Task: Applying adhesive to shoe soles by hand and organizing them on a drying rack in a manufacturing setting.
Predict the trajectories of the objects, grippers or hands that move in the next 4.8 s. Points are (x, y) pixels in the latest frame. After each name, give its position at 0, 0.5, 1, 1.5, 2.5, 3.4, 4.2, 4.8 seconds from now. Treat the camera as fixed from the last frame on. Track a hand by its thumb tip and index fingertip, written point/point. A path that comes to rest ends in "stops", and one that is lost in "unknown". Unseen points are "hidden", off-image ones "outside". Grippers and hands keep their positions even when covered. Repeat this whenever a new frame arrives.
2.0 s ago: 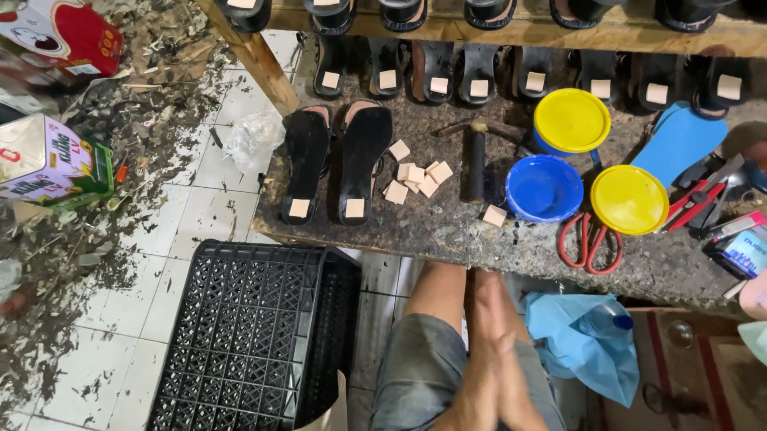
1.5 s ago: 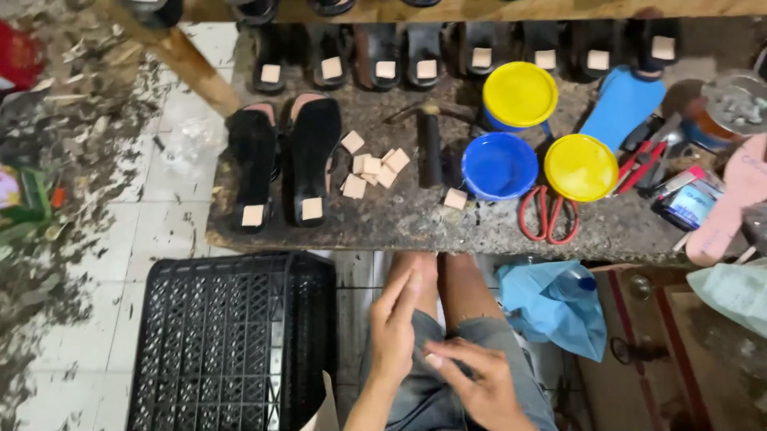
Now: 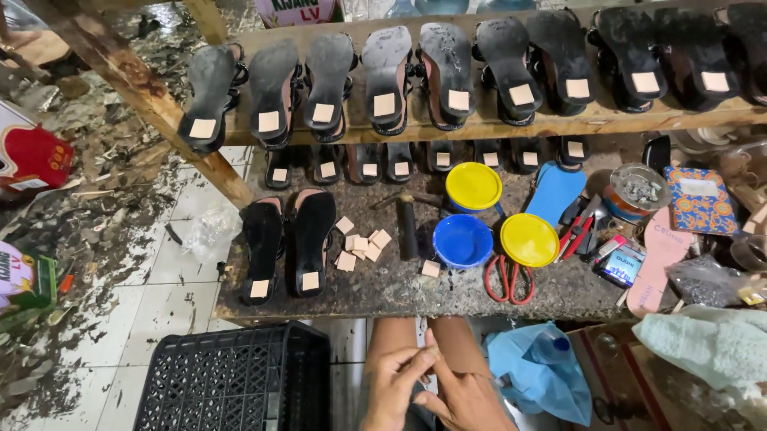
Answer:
round yellow plastic lid: (529, 239) (529, 239) (529, 239) (529, 235) (449, 317) (454, 282) (440, 276) (438, 313)
left hand: (431, 351)/(436, 352) (432, 353)/(443, 342) (414, 343)/(411, 359) (445, 358)/(448, 364) (433, 305)/(430, 294) (439, 282)/(429, 255) (429, 280)/(427, 278) (441, 315)/(442, 309)
right hand: (417, 392)/(430, 334) (441, 351)/(424, 367) (451, 344)/(466, 352) (505, 255)/(524, 234) (490, 305)/(489, 282) (483, 288)/(476, 279) (440, 317)/(441, 286) (431, 344)/(437, 277)

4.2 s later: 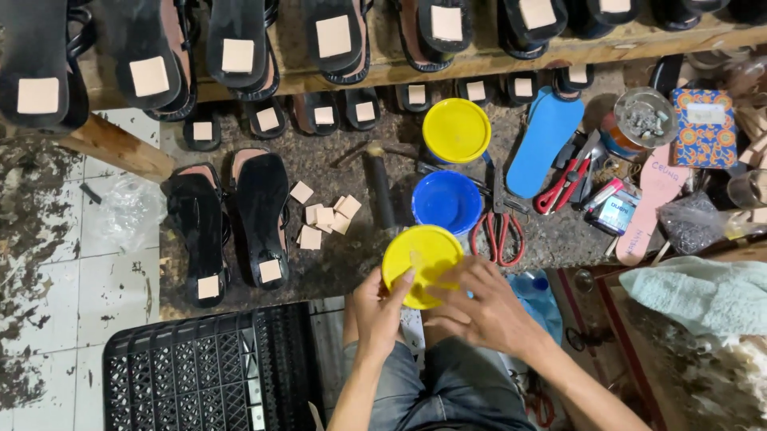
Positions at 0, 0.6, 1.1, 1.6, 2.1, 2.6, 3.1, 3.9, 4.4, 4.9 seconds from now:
round yellow plastic lid: (423, 266) (424, 307) (435, 306) (456, 236) (442, 205) (443, 205) (443, 202) (444, 200) (450, 207) (450, 207)
left hand: (411, 275)/(408, 268) (428, 315)/(427, 304) (430, 310)/(434, 311) (406, 281)/(403, 259) (414, 261)/(409, 248) (418, 214)/(409, 206) (427, 210)/(407, 195) (427, 213)/(410, 189) (469, 349)/(463, 284) (398, 407)/(404, 351)
right hand: (428, 324)/(427, 290) (417, 343)/(420, 270) (422, 346)/(432, 270) (431, 284)/(460, 200) (426, 247)/(438, 166) (427, 244)/(439, 166) (431, 240)/(446, 165) (427, 239)/(459, 163) (464, 306)/(450, 254) outside/(402, 425)

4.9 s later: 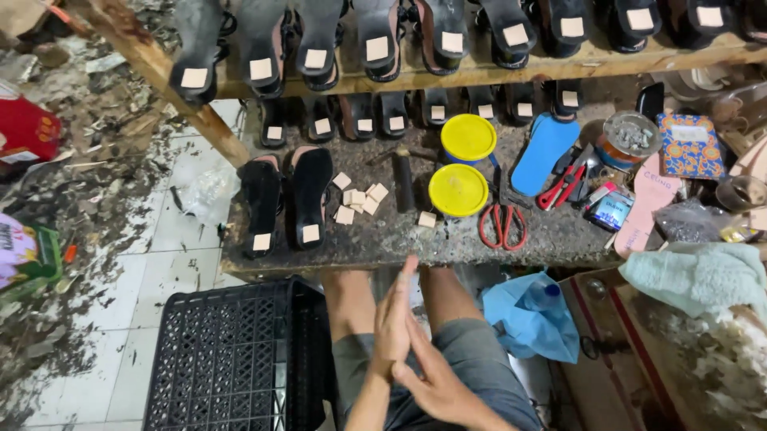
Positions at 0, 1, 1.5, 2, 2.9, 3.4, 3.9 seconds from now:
left hand: (400, 282)/(409, 257) (411, 350)/(433, 364) (424, 376)/(427, 365) (439, 392)/(446, 371) (440, 387)/(441, 362) (455, 387)/(451, 383) (453, 375)/(451, 368)
right hand: (403, 358)/(402, 301) (411, 409)/(403, 354) (432, 376)/(419, 369) (443, 385)/(439, 391) (460, 394)/(450, 387) (468, 379)/(461, 361) (468, 362)/(470, 355)

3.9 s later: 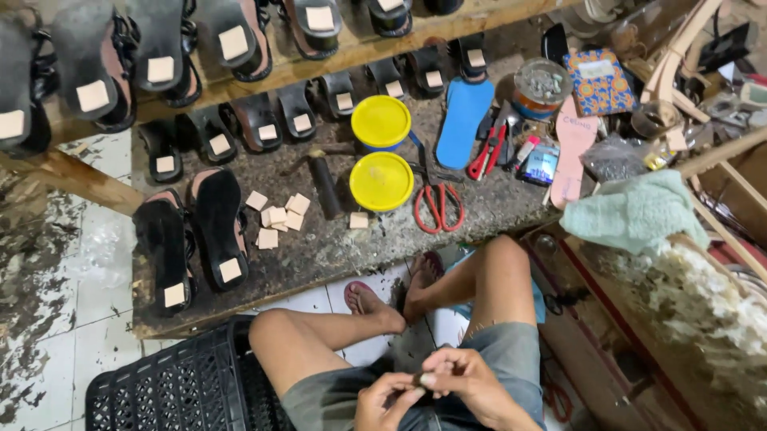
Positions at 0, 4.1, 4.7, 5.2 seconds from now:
left hand: (415, 389)/(412, 380) (397, 332)/(396, 342) (396, 352)/(394, 357) (405, 349)/(397, 359)
right hand: (424, 374)/(425, 364) (467, 295)/(480, 319) (401, 344)/(396, 335) (416, 322)/(416, 320)

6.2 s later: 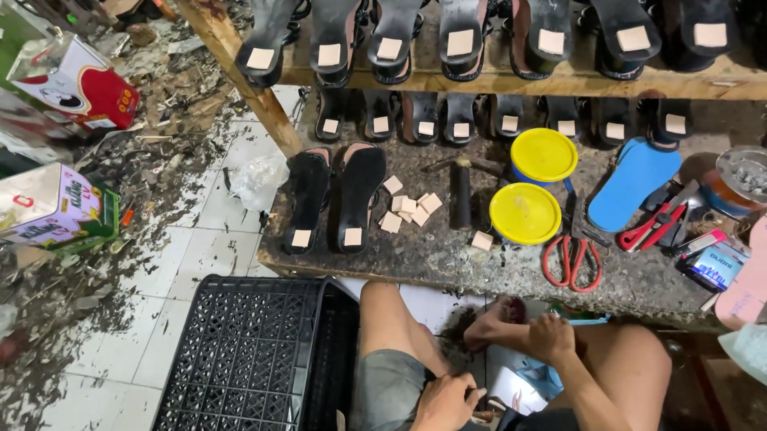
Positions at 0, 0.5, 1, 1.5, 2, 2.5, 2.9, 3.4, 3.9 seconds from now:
left hand: (483, 390)/(473, 395) (481, 393)/(471, 401) (479, 400)/(471, 403) (478, 401)/(470, 403) (477, 400)/(469, 403) (480, 398)/(471, 401) (483, 395)/(471, 402) (505, 413)/(499, 416) (528, 408)/(505, 418)
right hand: (532, 331)/(536, 328) (523, 339)/(534, 338) (527, 342)/(538, 335) (510, 347)/(524, 336) (523, 338)/(525, 334) (526, 339)/(519, 330) (524, 337)/(517, 328) (522, 338)/(518, 331) (606, 268)/(587, 280)

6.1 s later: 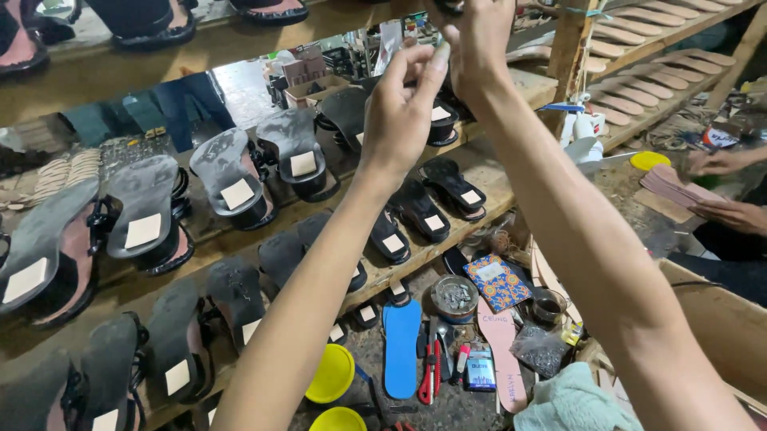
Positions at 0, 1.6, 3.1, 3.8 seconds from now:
black strappy heeled sandal: hidden (470, 170) (694, 368) (683, 360)
left hand: (443, 57)/(442, 54) (504, 212)/(481, 199) (689, 386)/(689, 370) (675, 415)/(680, 374)

